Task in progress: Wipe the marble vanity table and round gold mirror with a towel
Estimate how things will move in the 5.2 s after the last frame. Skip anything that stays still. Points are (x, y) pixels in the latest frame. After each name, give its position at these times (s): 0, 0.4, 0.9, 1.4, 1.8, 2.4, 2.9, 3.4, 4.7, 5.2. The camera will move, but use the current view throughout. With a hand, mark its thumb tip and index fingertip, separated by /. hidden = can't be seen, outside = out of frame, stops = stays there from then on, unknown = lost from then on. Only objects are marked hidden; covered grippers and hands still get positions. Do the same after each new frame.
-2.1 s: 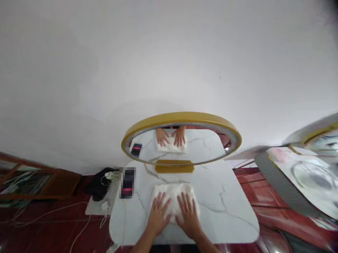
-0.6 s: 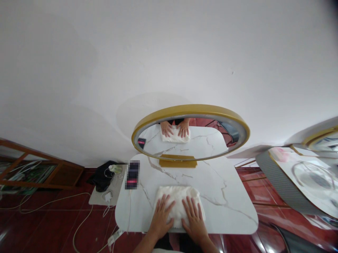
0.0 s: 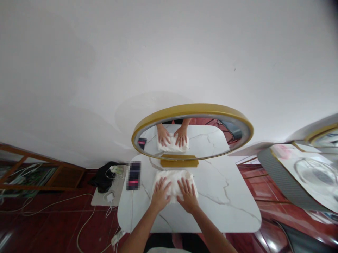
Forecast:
white folded towel: (174, 186) (175, 191) (177, 202) (190, 208) (193, 200) (190, 182) (189, 193) (188, 198) (178, 205) (177, 200)
left hand: (168, 196)/(171, 183) (167, 203)/(171, 188) (169, 216)/(173, 199) (182, 223)/(186, 203) (186, 215)/(189, 196) (185, 195)/(187, 180) (183, 207)/(186, 190) (182, 213)/(185, 195) (171, 222)/(175, 204) (169, 214)/(173, 197)
right hand: (179, 195)/(179, 181) (181, 201)/(180, 187) (184, 215)/(182, 199) (199, 221)/(196, 205) (201, 212)/(199, 197) (197, 191)/(196, 177) (196, 204)/(195, 189) unknown

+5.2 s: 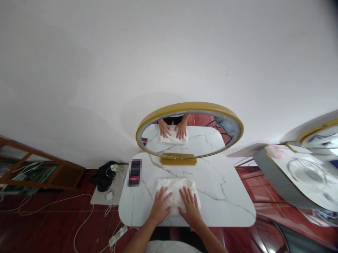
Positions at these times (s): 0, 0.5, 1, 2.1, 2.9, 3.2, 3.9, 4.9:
white folded towel: (176, 195) (176, 200) (173, 186) (181, 197) (189, 186) (192, 192) (169, 197) (149, 203)
left hand: (168, 209)/(172, 193) (168, 214)/(172, 198) (165, 199)/(170, 184) (172, 213)/(177, 195) (183, 199)/(186, 184) (185, 207)/(188, 190) (158, 212)/(166, 195) (139, 213)/(146, 199)
right hand: (182, 206)/(181, 191) (182, 214)/(182, 196) (180, 198)/(179, 182) (189, 210)/(186, 193) (197, 196)/(194, 181) (200, 204)/(196, 188) (176, 209)/(174, 192) (155, 217)/(155, 197)

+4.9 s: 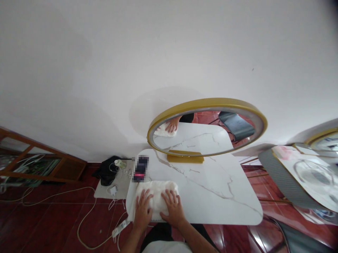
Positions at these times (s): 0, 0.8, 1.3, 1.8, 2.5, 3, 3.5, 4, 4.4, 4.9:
white folded towel: (156, 200) (185, 197) (218, 201) (235, 202) (230, 179) (224, 163) (225, 168) (233, 198) (232, 201) (229, 180)
left hand: (146, 209)/(153, 196) (177, 207)/(180, 193) (211, 213)/(213, 197) (231, 215)/(231, 199) (224, 188)/(225, 177) (221, 171)/(221, 162) (222, 176)/(221, 166) (229, 209)/(229, 195) (227, 213)/(229, 199) (222, 188)/(225, 178)
right hand: (162, 213)/(163, 194) (197, 211)/(191, 193) (232, 215)/(225, 198) (241, 218)/(240, 199) (233, 189)/(233, 174) (227, 171)/(229, 159) (229, 176)/(230, 164) (239, 208)/(238, 193) unknown

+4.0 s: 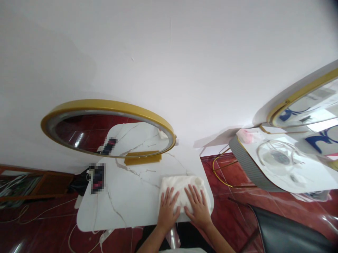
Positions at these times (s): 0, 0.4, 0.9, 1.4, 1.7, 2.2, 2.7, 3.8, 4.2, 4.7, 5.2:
white folded towel: (183, 195) (183, 198) (182, 176) (179, 161) (179, 159) (180, 162) (184, 175) (166, 196) (131, 205) (121, 202) (120, 176)
left hand: (178, 207)/(179, 193) (177, 211)/(178, 196) (176, 185)/(178, 174) (175, 169)/(178, 160) (175, 167)/(177, 158) (175, 171)/(178, 160) (179, 184)/(181, 171) (156, 214)/(160, 198) (118, 223)/(127, 206) (111, 206)/(116, 192) (115, 174)/(119, 165)

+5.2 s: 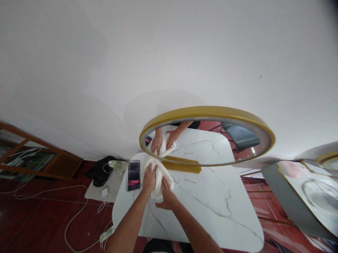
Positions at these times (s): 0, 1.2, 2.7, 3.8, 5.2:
white folded towel: (158, 178) (172, 209) (212, 220) (226, 197) (235, 215)
left hand: (153, 175)/(157, 166) (160, 211)/(163, 204) (195, 236)/(202, 216) (217, 209)/(219, 191) (225, 230)/(226, 209)
right hand: (158, 209)/(163, 181) (175, 222)/(177, 205) (217, 238)/(213, 222) (228, 204)/(226, 193) (239, 230)/(240, 215)

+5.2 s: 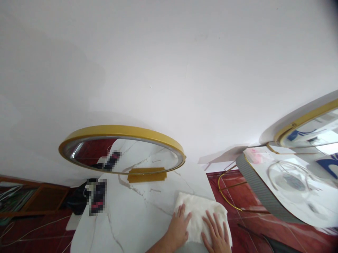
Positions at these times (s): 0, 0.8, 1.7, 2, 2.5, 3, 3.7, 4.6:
white folded towel: (200, 218) (157, 223) (141, 209) (143, 205) (143, 235) (144, 210) (144, 228) (138, 219)
left hand: (188, 238)/(191, 213) (140, 237)/(148, 222) (126, 223)/(134, 207) (127, 220)/(136, 204) outside/(134, 235) (128, 222)/(137, 208) (128, 243)/(136, 225) (121, 233)/(130, 218)
right hand: (204, 235)/(203, 217) (163, 241)/(160, 218) (151, 224)/(146, 203) (153, 219)/(147, 200) outside/(147, 231) (154, 224)/(148, 204) (153, 245)/(148, 221) (147, 235)/(142, 214)

